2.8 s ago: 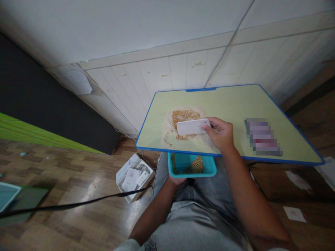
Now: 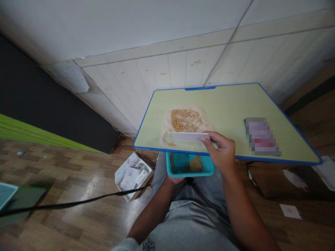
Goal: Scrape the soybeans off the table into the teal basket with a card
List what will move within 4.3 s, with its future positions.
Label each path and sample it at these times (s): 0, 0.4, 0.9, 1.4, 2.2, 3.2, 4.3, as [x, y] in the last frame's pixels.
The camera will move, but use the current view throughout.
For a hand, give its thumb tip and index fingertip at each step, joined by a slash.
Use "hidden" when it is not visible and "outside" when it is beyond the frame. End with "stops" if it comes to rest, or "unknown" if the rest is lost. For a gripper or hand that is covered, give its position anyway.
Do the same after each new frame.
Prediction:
white card: [191, 137] [191, 139] [193, 139] [187, 135] [189, 140] [190, 144] [181, 140]
right hand: [200, 137]/[199, 136] [199, 139]/[198, 136] [200, 139]/[200, 136] [195, 134]/[194, 133] [196, 137]/[196, 136] [197, 140]/[197, 139] [188, 140]/[187, 137]

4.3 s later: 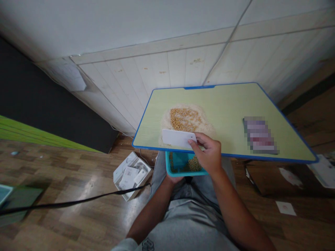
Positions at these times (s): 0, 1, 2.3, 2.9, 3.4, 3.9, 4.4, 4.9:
white card: [179, 139] [184, 132] [193, 137] [197, 144] [188, 142] [192, 144] [190, 141] [178, 135]
left hand: [173, 151]/[183, 144] [172, 152]/[184, 146] [173, 156]/[183, 151] [173, 156]/[181, 151] [173, 153]/[183, 148] [175, 154]/[183, 150] [174, 153]/[183, 149] [174, 152]/[181, 145]
right hand: [186, 139]/[186, 136] [191, 131]/[190, 129] [200, 135]/[200, 136] [205, 142]/[206, 141] [196, 138]/[196, 137] [199, 140]/[200, 139] [198, 138]/[198, 136] [184, 136]/[184, 133]

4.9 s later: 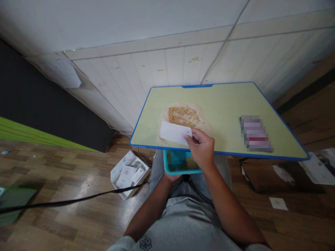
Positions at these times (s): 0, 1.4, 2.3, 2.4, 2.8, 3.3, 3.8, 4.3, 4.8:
white card: [176, 133] [198, 126] [196, 129] [194, 131] [192, 132] [190, 138] [191, 141] [191, 137] [188, 140]
left hand: [172, 150]/[179, 144] [171, 154]/[179, 152] [171, 153]/[179, 149] [171, 153]/[180, 149] [170, 153]/[179, 147] [170, 153]/[178, 146] [171, 152]/[180, 147] stops
right hand: [182, 134]/[182, 132] [206, 128]/[206, 125] [203, 131]/[204, 128] [202, 132]/[203, 129] [200, 134]/[200, 131] [197, 137]/[198, 135] [198, 140]/[199, 138] [198, 137]/[199, 135] [195, 138]/[195, 136]

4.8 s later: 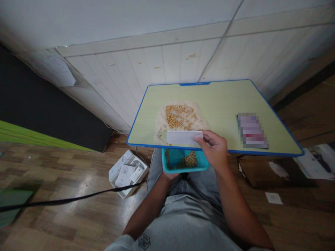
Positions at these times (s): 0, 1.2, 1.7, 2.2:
white card: [185, 139] [200, 135] [199, 137] [198, 140]
right hand: [192, 136]/[192, 134] [207, 136]/[210, 134] [206, 137]/[210, 135] [205, 139]/[209, 137]

